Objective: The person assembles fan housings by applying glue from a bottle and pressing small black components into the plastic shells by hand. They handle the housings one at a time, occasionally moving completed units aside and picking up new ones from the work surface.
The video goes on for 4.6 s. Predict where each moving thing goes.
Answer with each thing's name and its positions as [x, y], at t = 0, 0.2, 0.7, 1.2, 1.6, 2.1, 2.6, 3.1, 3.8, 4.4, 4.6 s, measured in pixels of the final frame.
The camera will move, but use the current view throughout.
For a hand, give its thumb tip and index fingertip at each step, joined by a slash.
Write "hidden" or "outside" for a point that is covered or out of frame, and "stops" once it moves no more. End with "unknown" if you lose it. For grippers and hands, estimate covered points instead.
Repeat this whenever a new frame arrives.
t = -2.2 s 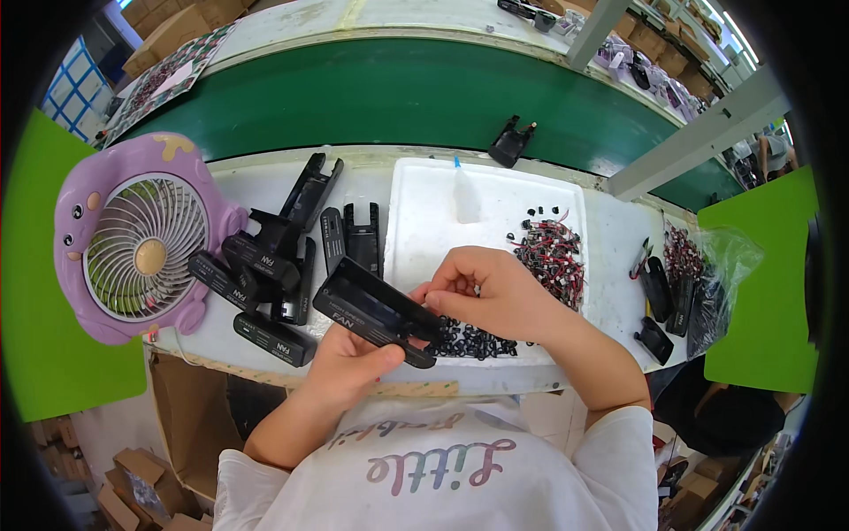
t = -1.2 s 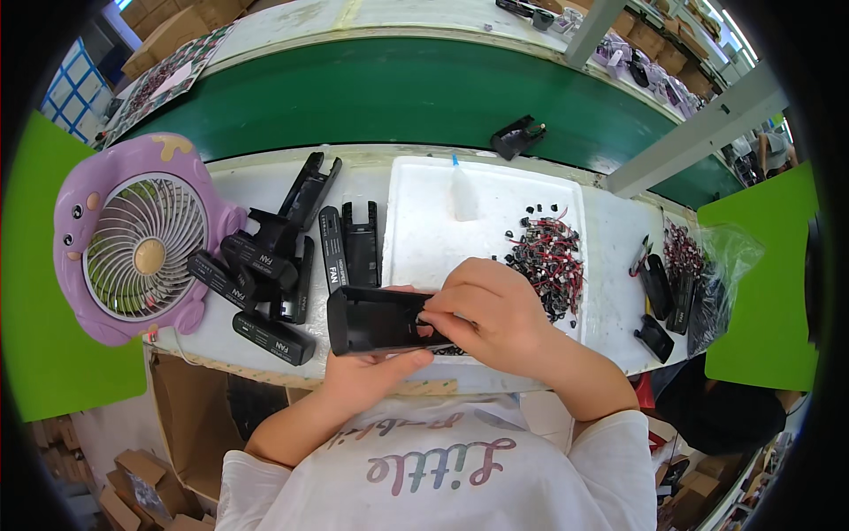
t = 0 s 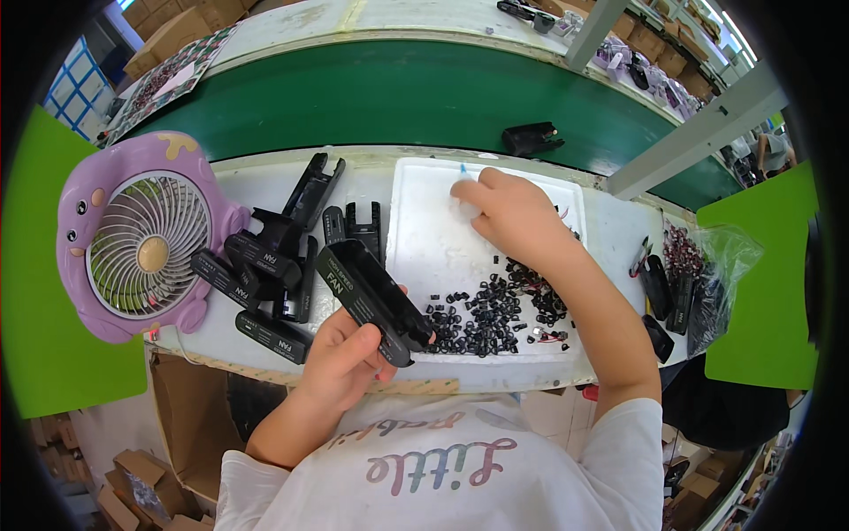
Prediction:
black plastic fan housing: [373, 300] [376, 302] [374, 303] [377, 304] [365, 302] [372, 322] [392, 323] [401, 323] [415, 323] [425, 326] [428, 322]
glue bottle with blue nozzle: [470, 199] [506, 213] [520, 309] [500, 315] [505, 190] [484, 193] stops
left hand: [366, 322]/[400, 289] [367, 330]/[405, 290] [375, 338]/[404, 291] [379, 342]/[406, 290] [391, 342]/[387, 275] [385, 379]/[368, 262] [377, 336]/[368, 260] [394, 339]/[402, 273] [425, 365]/[407, 278] [439, 368]/[419, 298] [433, 364]/[413, 294]
right hand: [484, 214]/[465, 200] [479, 222]/[485, 194] [460, 330]/[466, 315] [445, 335]/[447, 321] [468, 197]/[472, 183] [472, 244]/[468, 233] [441, 302]/[441, 293] [440, 292]/[445, 286] [439, 316]/[438, 303] [428, 318]/[441, 310] [429, 302]/[446, 291]

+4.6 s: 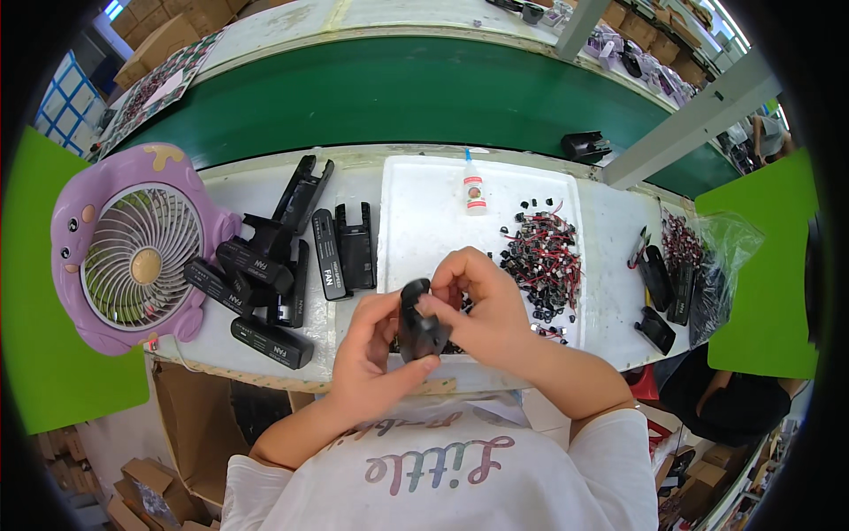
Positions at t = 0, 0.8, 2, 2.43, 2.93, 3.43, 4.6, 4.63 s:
black plastic fan housing: [421, 323] [397, 338] [402, 339] [398, 325] [402, 324] [404, 315] [417, 337] [418, 337]
glue bottle with blue nozzle: [474, 190] [518, 269] [463, 187] [504, 218] stops
small component with red and black wires: hidden hidden hidden [509, 232] [526, 226] [455, 302] hidden hidden
left hand: [428, 365]/[404, 296] [385, 355]/[404, 300] [389, 351]/[410, 304] [376, 322]/[411, 309] [382, 319]/[418, 310] [375, 304]/[429, 291] [399, 321]/[437, 321] [400, 322]/[437, 321]
right hand: [421, 303]/[438, 291] [460, 268]/[473, 250] [475, 186]/[458, 165] [509, 234]/[519, 234] [510, 226]/[516, 228] [460, 295]/[454, 283] [438, 310]/[442, 295] [436, 312]/[440, 297]

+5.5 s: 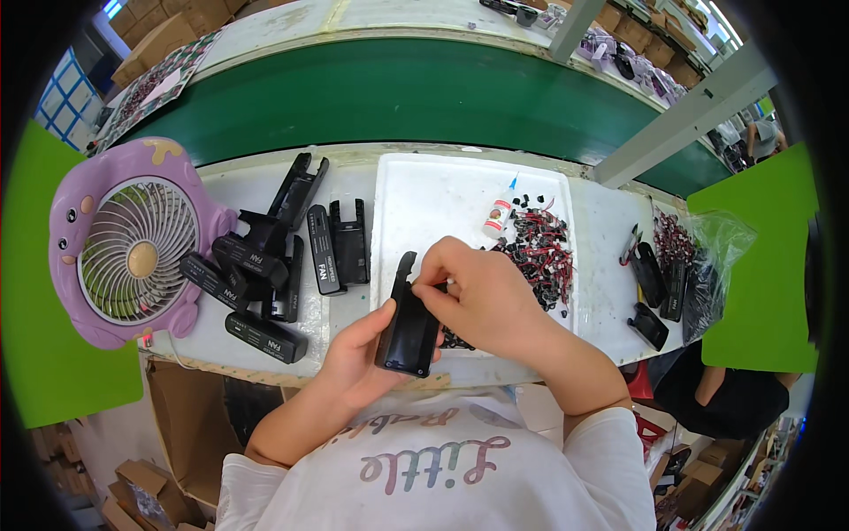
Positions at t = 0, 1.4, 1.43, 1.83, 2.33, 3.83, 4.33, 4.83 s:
black plastic fan housing: [410, 325] [454, 114] [440, 122] [386, 230] [409, 272] [411, 250] [491, 122] [497, 124]
black plastic fan housing: [324, 250] [324, 250] [324, 250] [324, 250] [324, 250] [324, 250] [325, 233] [340, 228]
small component with red and black wires: hidden [457, 87] [443, 91] [376, 173] [392, 217] [413, 210] [500, 100] [511, 106]
left hand: [382, 297]/[429, 301] [355, 282]/[334, 243] [360, 287]/[339, 245] [366, 264]/[398, 239] [385, 277]/[413, 253] [393, 271]/[429, 256] [340, 263]/[312, 237] [351, 261]/[324, 230]
right hand: [424, 293]/[433, 278] [470, 160]/[475, 152] [460, 171]/[464, 161] [440, 305]/[439, 294] [430, 251]/[428, 234] [440, 339]/[437, 323] [494, 149]/[494, 142] [456, 301]/[455, 295]

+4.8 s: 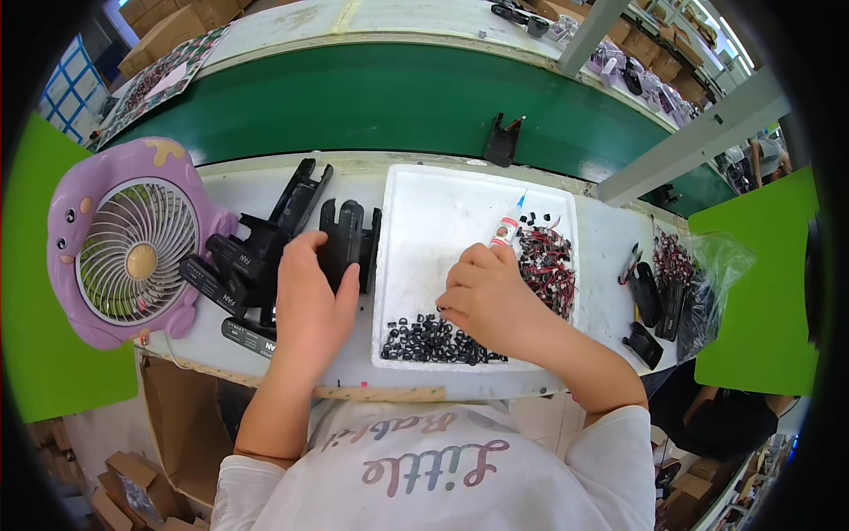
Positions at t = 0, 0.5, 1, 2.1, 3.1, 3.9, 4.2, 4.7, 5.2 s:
black plastic fan housing: [341, 242] [392, 330] [417, 338] [437, 349] [434, 356] [417, 354] [374, 355] [380, 361] [356, 312]
glue bottle with blue nozzle: [507, 228] [507, 228] [507, 228] [507, 228] [524, 342] [499, 205] stops
left hand: [350, 272]/[324, 240] [406, 364]/[412, 297] [428, 383]/[424, 311] [434, 390]/[424, 291] [416, 385]/[437, 309] [372, 346]/[396, 286] [317, 327]/[354, 288] [364, 312]/[410, 295] [374, 335]/[385, 327]
right hand: [453, 315]/[452, 309] [434, 304]/[440, 294] [445, 334]/[448, 316] [468, 288]/[476, 277] [472, 347]/[479, 328] [501, 204]/[492, 180] [475, 243]/[457, 225] [433, 322]/[438, 312] [446, 301]/[452, 297]

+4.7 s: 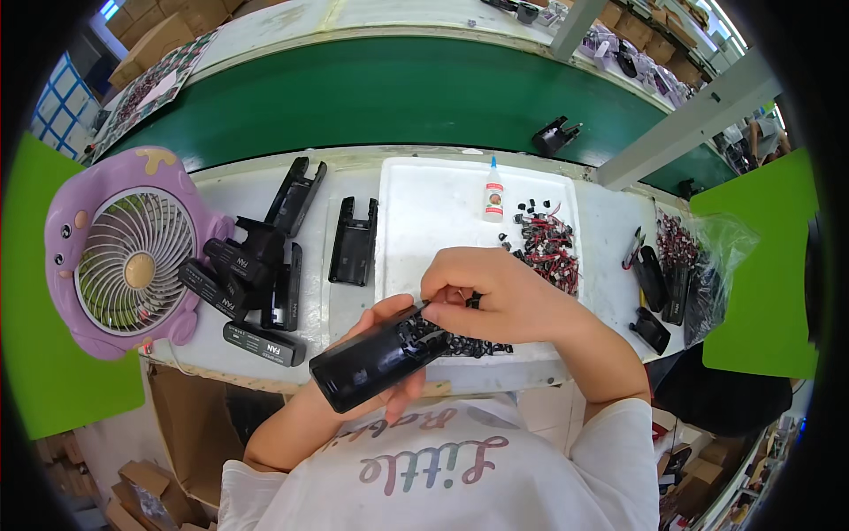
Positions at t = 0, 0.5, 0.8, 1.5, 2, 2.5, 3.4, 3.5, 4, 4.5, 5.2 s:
black plastic fan housing: [378, 358] [350, 309] [372, 314] [414, 303] [391, 325] [393, 353] [366, 308] [364, 310] [379, 298] [394, 281] [393, 325]
glue bottle with blue nozzle: [494, 198] [494, 198] [494, 198] [494, 198] [494, 198] [494, 198] [501, 217] [517, 259] [455, 290] [475, 255] [464, 251]
left hand: [363, 308]/[409, 289] [374, 331]/[386, 322] [393, 343]/[402, 319] [426, 326]/[451, 292] [413, 355]/[420, 319] [439, 374]/[421, 306] [375, 345]/[392, 296] [376, 350]/[390, 298] [411, 339]/[402, 293] [424, 320]/[408, 288] [435, 352]/[414, 288]
right hand: [433, 315]/[438, 305] [446, 293]/[452, 288] [457, 299]/[461, 294] [481, 286]/[479, 284] [458, 302]/[456, 288] [440, 327]/[446, 315] [476, 219]/[483, 201] [472, 272]/[483, 245] [430, 324]/[431, 281] [488, 273]/[464, 247] [434, 319]/[444, 307]

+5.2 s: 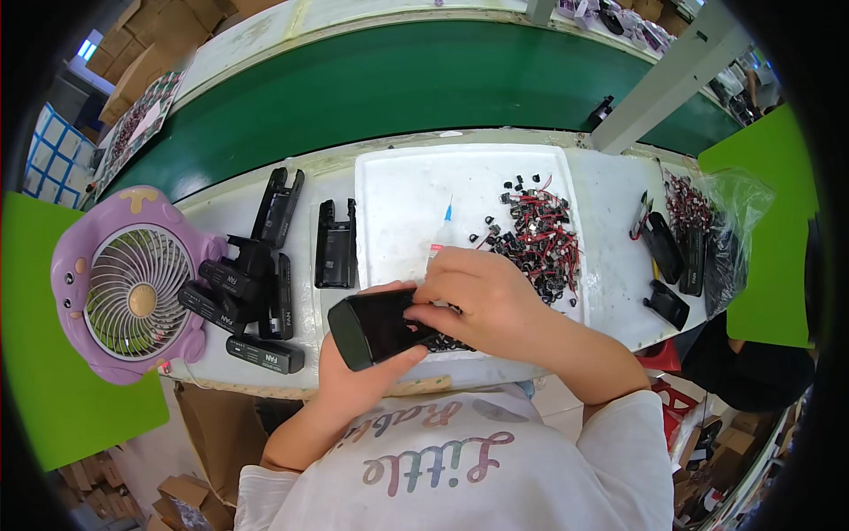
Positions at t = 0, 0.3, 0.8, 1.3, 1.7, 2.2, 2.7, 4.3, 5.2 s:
black plastic fan housing: [379, 327] [385, 333] [374, 316] [371, 334] [362, 327] [340, 310] [359, 313] [395, 363] [381, 351]
left hand: [425, 352]/[399, 286] [429, 348]/[405, 285] [417, 349]/[400, 285] [422, 354]/[400, 283] [415, 348]/[392, 277] [373, 341]/[340, 275] [371, 350]/[385, 290] [433, 395]/[434, 328] [424, 397]/[427, 340]
right hand: [422, 317]/[430, 304] [423, 309]/[433, 298] [436, 293]/[442, 287] [448, 307]/[428, 304] [449, 296]/[437, 290] [451, 296]/[462, 293] [473, 294]/[467, 284] [444, 297]/[441, 295] [441, 310]/[444, 295]

